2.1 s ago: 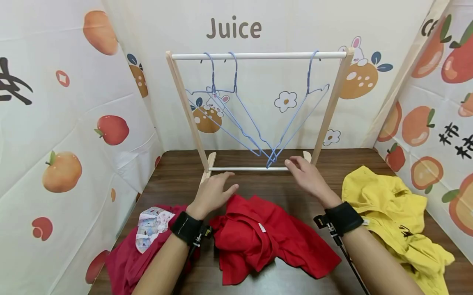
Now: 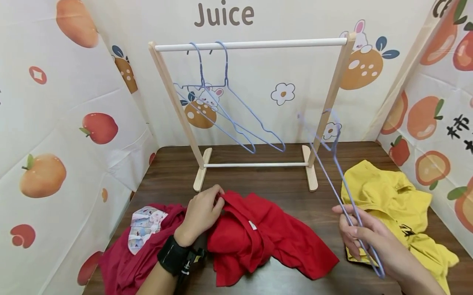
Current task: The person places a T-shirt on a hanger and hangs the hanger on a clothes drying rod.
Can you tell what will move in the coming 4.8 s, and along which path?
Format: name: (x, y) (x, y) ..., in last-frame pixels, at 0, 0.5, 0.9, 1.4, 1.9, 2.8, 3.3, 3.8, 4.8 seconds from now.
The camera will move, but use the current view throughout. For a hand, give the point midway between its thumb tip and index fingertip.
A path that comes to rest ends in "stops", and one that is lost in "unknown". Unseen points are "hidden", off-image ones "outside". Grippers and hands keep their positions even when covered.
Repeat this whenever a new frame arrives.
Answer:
red T-shirt: (260, 234) (257, 231) (253, 230) (254, 235) (256, 241) (248, 234) (244, 232) (242, 229) (254, 238)
blue wire hanger: (336, 180) (339, 211) (328, 233) (303, 228) (290, 226) (277, 200) (273, 195) (258, 190) (224, 194)
left hand: (223, 199) (222, 170) (225, 164) (240, 170) (263, 195) (259, 188) (253, 182) (237, 178) (209, 192)
right hand: (342, 221) (360, 261) (363, 282) (338, 283) (320, 277) (296, 253) (256, 258) (275, 260) (318, 243)

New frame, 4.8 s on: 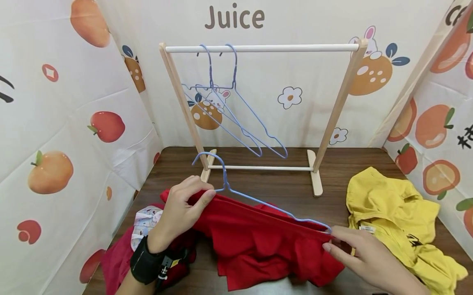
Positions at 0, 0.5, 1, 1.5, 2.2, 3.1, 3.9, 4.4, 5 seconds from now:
red T-shirt: (259, 242) (263, 244) (260, 247) (255, 255) (258, 257) (273, 257) (303, 261) (312, 240) (322, 217)
blue wire hanger: (231, 197) (229, 204) (238, 207) (247, 213) (255, 218) (255, 211) (297, 213) (311, 178) (326, 141)
left hand: (215, 195) (213, 206) (222, 210) (233, 214) (239, 218) (226, 210) (234, 219) (231, 222) (224, 227)
right hand: (324, 250) (330, 248) (324, 244) (302, 240) (279, 227) (348, 253) (423, 269) unknown

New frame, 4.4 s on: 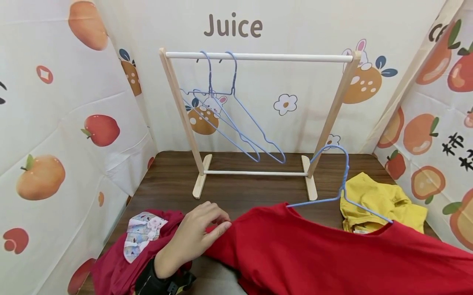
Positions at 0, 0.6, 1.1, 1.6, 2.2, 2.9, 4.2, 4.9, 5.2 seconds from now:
red T-shirt: (314, 243) (323, 219) (322, 192) (324, 169) (311, 184) (322, 179) stops
blue wire hanger: (310, 182) (323, 147) (336, 108) (349, 81) (327, 108) stops
left hand: (230, 227) (223, 232) (217, 234) (214, 235) (218, 238) (218, 245) (163, 243) (179, 251) (178, 251)

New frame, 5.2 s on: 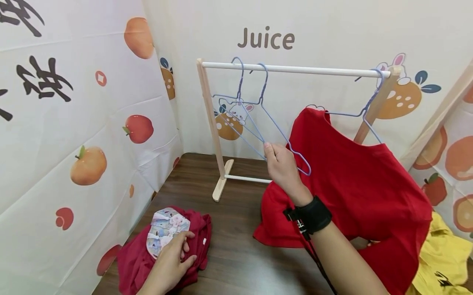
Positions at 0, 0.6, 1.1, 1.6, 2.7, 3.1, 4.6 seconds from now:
maroon T-shirt with a print: (164, 244) (164, 244) (164, 244) (178, 241) (191, 235) (194, 231) (212, 231)
blue wire hanger: (241, 116) (257, 131) (265, 149) (275, 151) (278, 175) (277, 193) (271, 198)
left hand: (195, 250) (188, 251) (190, 271) (170, 280) (161, 189) (174, 171) (218, 166)
right hand: (268, 153) (291, 178) (304, 202) (311, 205) (339, 231) (352, 244) (343, 246)

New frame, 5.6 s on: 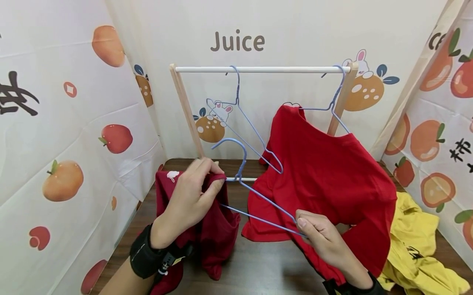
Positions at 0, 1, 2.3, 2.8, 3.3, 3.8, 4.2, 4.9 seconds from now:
maroon T-shirt with a print: (203, 228) (209, 231) (209, 230) (216, 230) (223, 232) (226, 240) (224, 245) (222, 245)
blue wire hanger: (238, 195) (226, 190) (210, 187) (202, 193) (208, 203) (216, 210) (219, 213) (209, 208)
left hand: (222, 178) (227, 176) (208, 180) (200, 188) (207, 204) (216, 210) (222, 213) (210, 203)
right hand: (306, 234) (284, 222) (269, 225) (294, 213) (303, 213) (296, 215) (277, 220) (277, 222)

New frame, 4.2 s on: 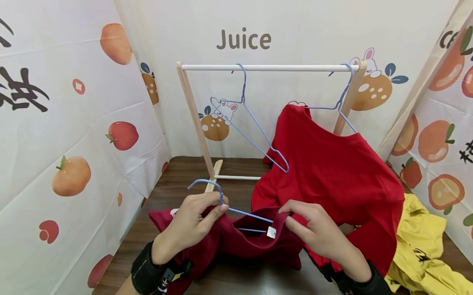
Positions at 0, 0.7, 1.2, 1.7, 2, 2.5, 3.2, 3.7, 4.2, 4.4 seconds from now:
maroon T-shirt with a print: (229, 243) (227, 243) (233, 247) (247, 243) (252, 236) (258, 204) (219, 158) (213, 173) (218, 176) (218, 176)
blue wire hanger: (225, 211) (215, 206) (211, 200) (225, 195) (232, 187) (252, 131) (220, 100) (211, 115) stops
left hand: (228, 211) (215, 201) (210, 198) (202, 197) (190, 195) (179, 202) (194, 229) (201, 232) (210, 236) (214, 239)
right hand: (282, 220) (282, 221) (297, 244) (316, 235) (323, 224) (344, 195) (254, 147) (229, 159) (241, 156) (258, 145)

